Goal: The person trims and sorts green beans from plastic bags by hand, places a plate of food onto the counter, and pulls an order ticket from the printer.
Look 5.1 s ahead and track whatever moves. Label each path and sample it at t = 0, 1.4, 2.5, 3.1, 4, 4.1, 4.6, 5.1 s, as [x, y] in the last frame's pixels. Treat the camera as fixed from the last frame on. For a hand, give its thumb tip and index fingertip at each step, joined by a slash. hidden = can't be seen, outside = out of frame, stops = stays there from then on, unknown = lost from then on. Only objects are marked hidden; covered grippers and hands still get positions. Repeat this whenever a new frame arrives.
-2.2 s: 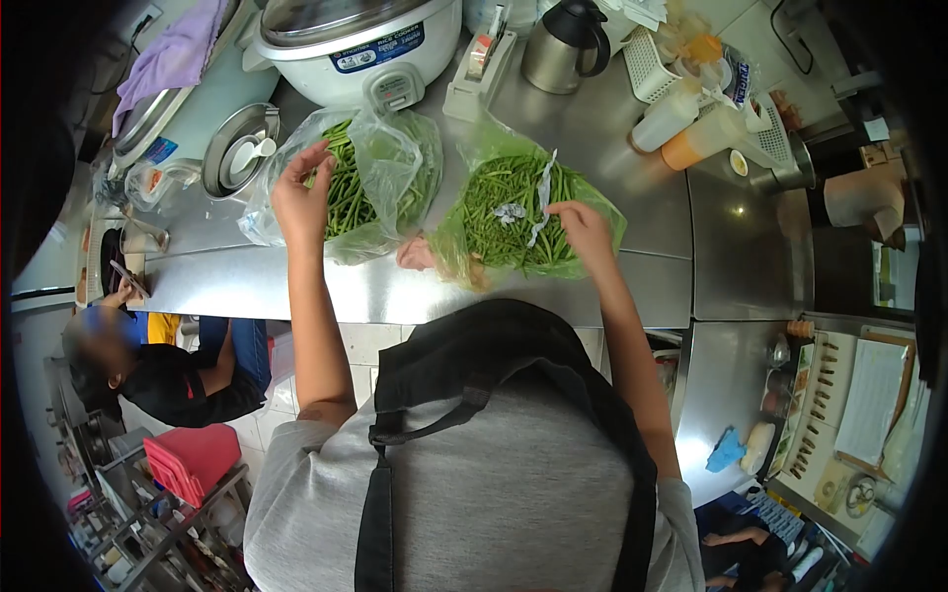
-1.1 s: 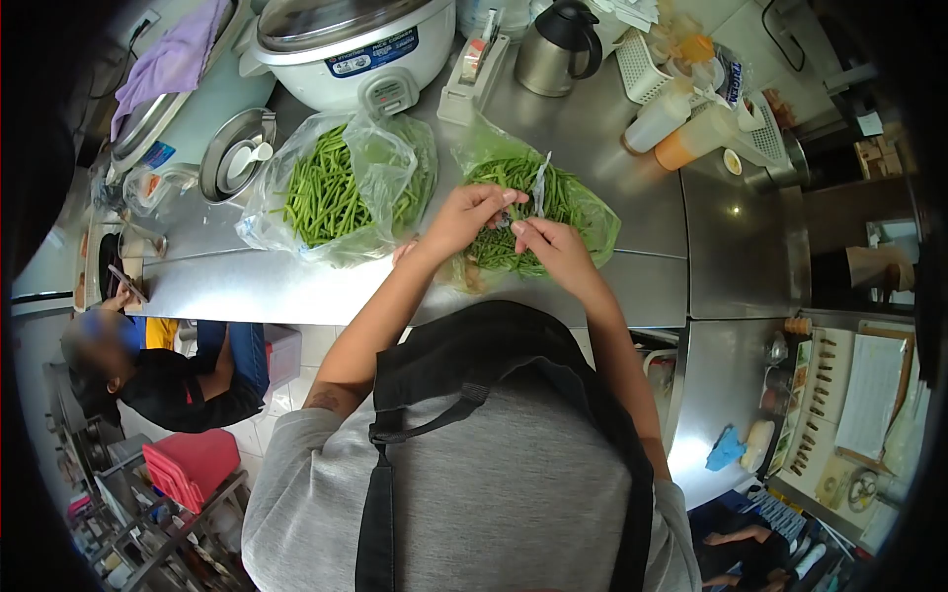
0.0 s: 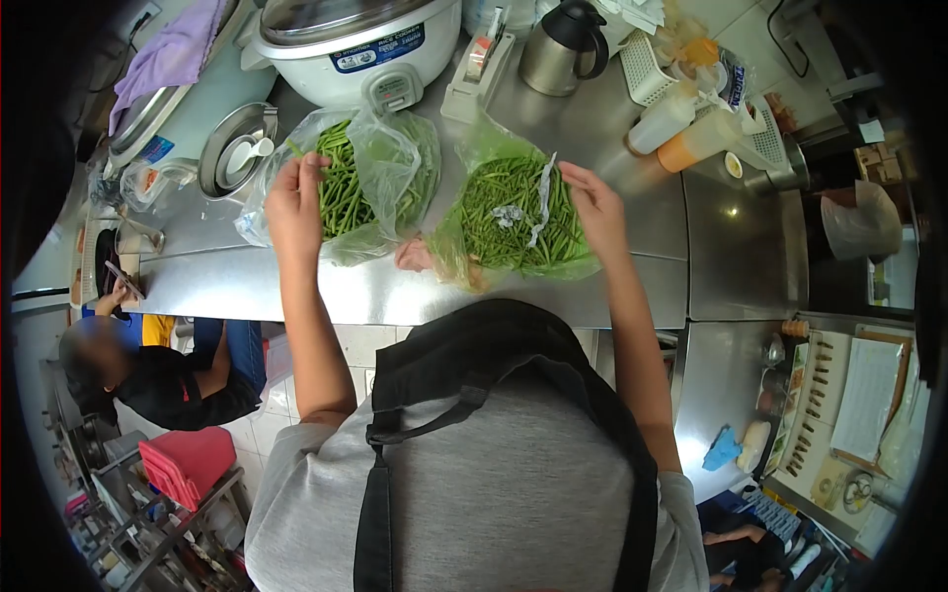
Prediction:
green bean: hidden [543, 240] [531, 232] [526, 249] hidden hidden hidden hidden
green bean: hidden hidden hidden hidden [525, 271] [530, 264] [529, 210] [538, 210]
left hand: [315, 159]/[327, 164] [538, 240]/[545, 231] [533, 207]/[525, 219] [534, 231]/[528, 258] [514, 255]/[527, 239] [526, 263]/[540, 247] [531, 220]/[529, 210] [539, 219]/[537, 208]
right hand: [574, 187]/[566, 165] [548, 255]/[554, 255] [535, 248]/[531, 253] [524, 264]/[518, 272] [530, 276]/[540, 279] [536, 273]/[549, 278] [547, 208]/[543, 218] [552, 206]/[562, 212]

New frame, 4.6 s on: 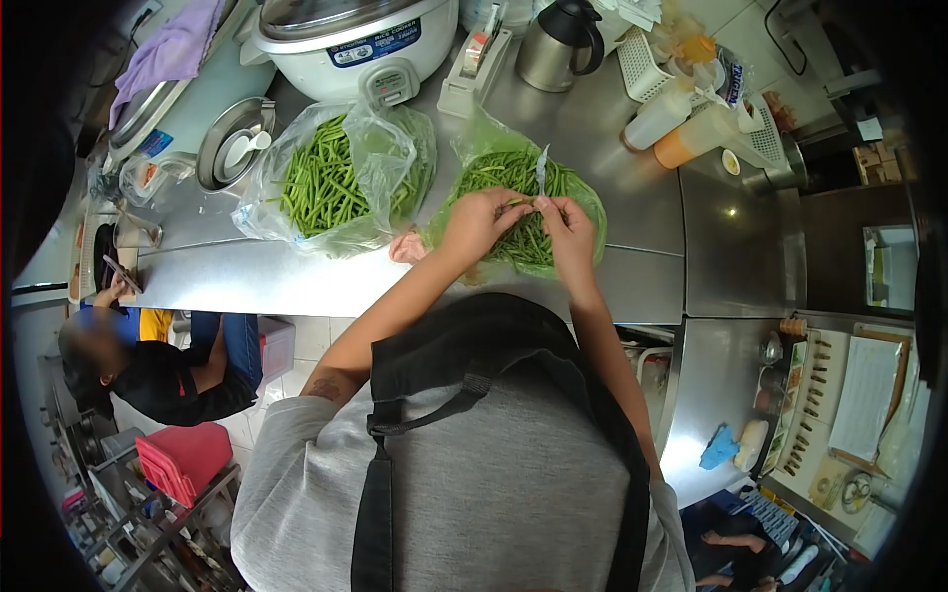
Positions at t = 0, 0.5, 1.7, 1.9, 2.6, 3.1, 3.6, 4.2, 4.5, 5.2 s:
green bean: [523, 203] [531, 202] [534, 194] [537, 191] [523, 192] [475, 215] hidden hidden hidden hidden
green bean: hidden hidden hidden hidden hidden hidden [518, 220] [520, 221] [502, 204] [520, 223]
left hand: [525, 212]/[523, 202] [533, 211]/[531, 200] [532, 175]/[543, 184] [523, 174]/[535, 180] [506, 173]/[519, 180] [472, 196]/[482, 202] [517, 234]/[514, 217] [515, 227]/[507, 218] [505, 209]/[504, 190] [531, 227]/[531, 230]
right hand: [541, 200]/[537, 210] [546, 198]/[556, 204] [544, 212]/[528, 220] [551, 204]/[535, 216] [541, 210]/[529, 230] [554, 223]/[540, 224] [531, 217]/[531, 224] [543, 230]/[548, 230] [546, 220]/[550, 219] [561, 206]/[559, 208]

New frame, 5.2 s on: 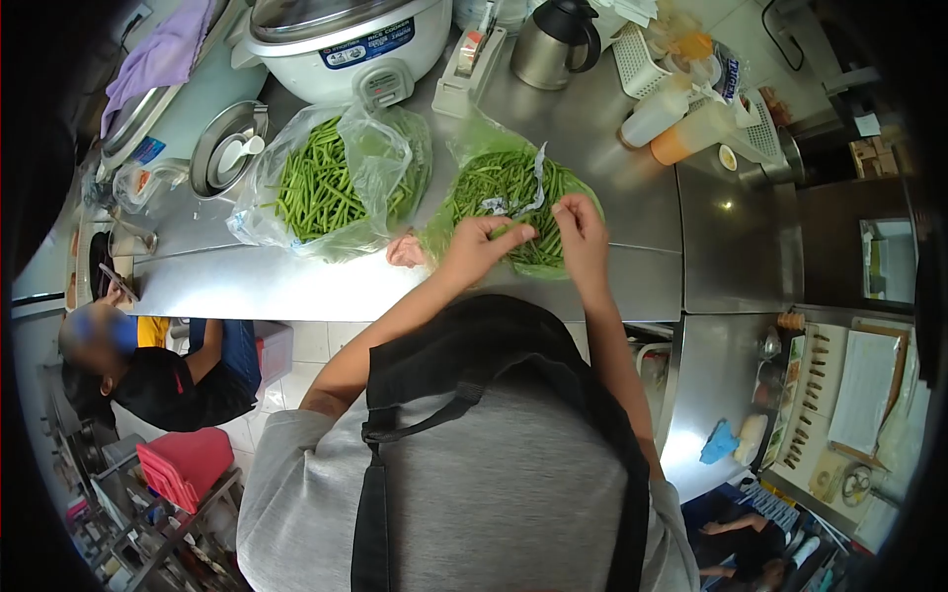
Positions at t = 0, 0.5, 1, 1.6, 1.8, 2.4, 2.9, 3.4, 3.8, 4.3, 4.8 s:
green bean: [518, 225] [511, 223] [359, 170] hidden hidden hidden hidden hidden hidden hidden hidden
green bean: hidden hidden hidden [539, 253] [534, 244] [540, 239] [541, 244] [519, 236] [532, 239] [529, 226] hidden
left hand: [530, 229]/[529, 232] [510, 207]/[519, 215] [355, 163]/[376, 169] [481, 219]/[493, 201] [528, 254]/[543, 241] [525, 236]/[538, 226] [535, 241]/[529, 242] [515, 214]/[509, 231] [534, 216]/[542, 232] [526, 222]/[538, 217] [575, 250]/[568, 235]
right hand: [560, 207]/[557, 209] [525, 232]/[516, 249] [536, 188]/[520, 184] [533, 254]/[542, 243] [537, 255]/[543, 238] [548, 251]/[552, 248] [568, 223]/[559, 224] [523, 247]/[517, 252] [536, 249]/[531, 253] [600, 220]/[587, 218] [584, 228]/[585, 224]

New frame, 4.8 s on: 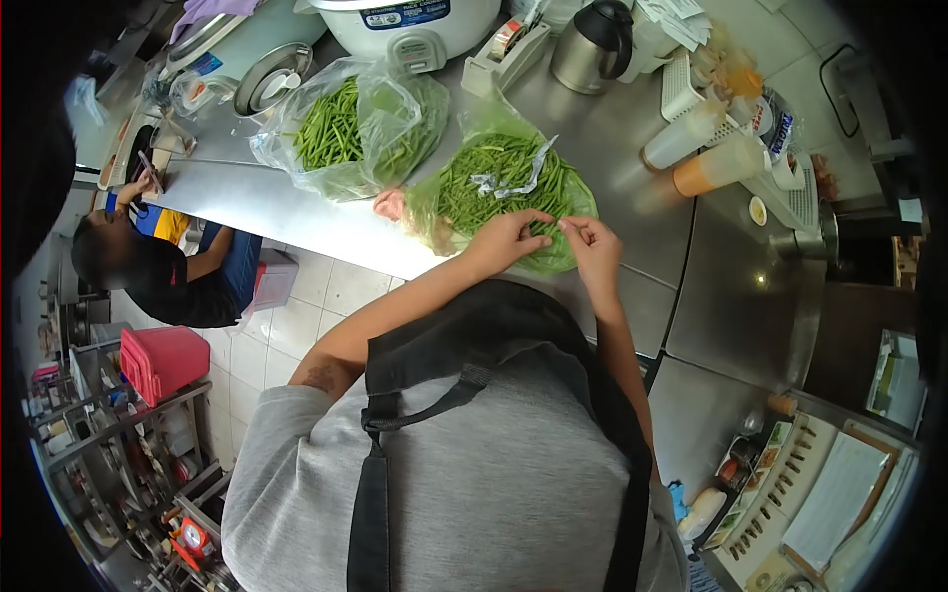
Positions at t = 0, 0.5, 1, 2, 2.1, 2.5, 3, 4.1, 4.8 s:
green bean: [554, 223] [558, 225] [532, 222] [530, 192] [520, 196] [535, 203] hidden hidden hidden
green bean: hidden hidden hidden hidden hidden hidden [550, 238] [541, 232] [532, 208]
left hand: [547, 240]/[546, 226] [555, 231]/[561, 218] [538, 200]/[546, 218] [526, 190]/[531, 184] [518, 182]/[524, 184] [521, 192]/[530, 210] [535, 241]/[535, 241] [548, 242]/[551, 234] [550, 183]/[551, 193]
right hand: [564, 222]/[568, 220] [578, 227]/[569, 227] [553, 244]/[538, 240] [552, 207]/[545, 209] [534, 213]/[529, 218] [559, 212]/[542, 212] [565, 235]/[561, 236] [575, 244]/[574, 255] [539, 231]/[524, 230]

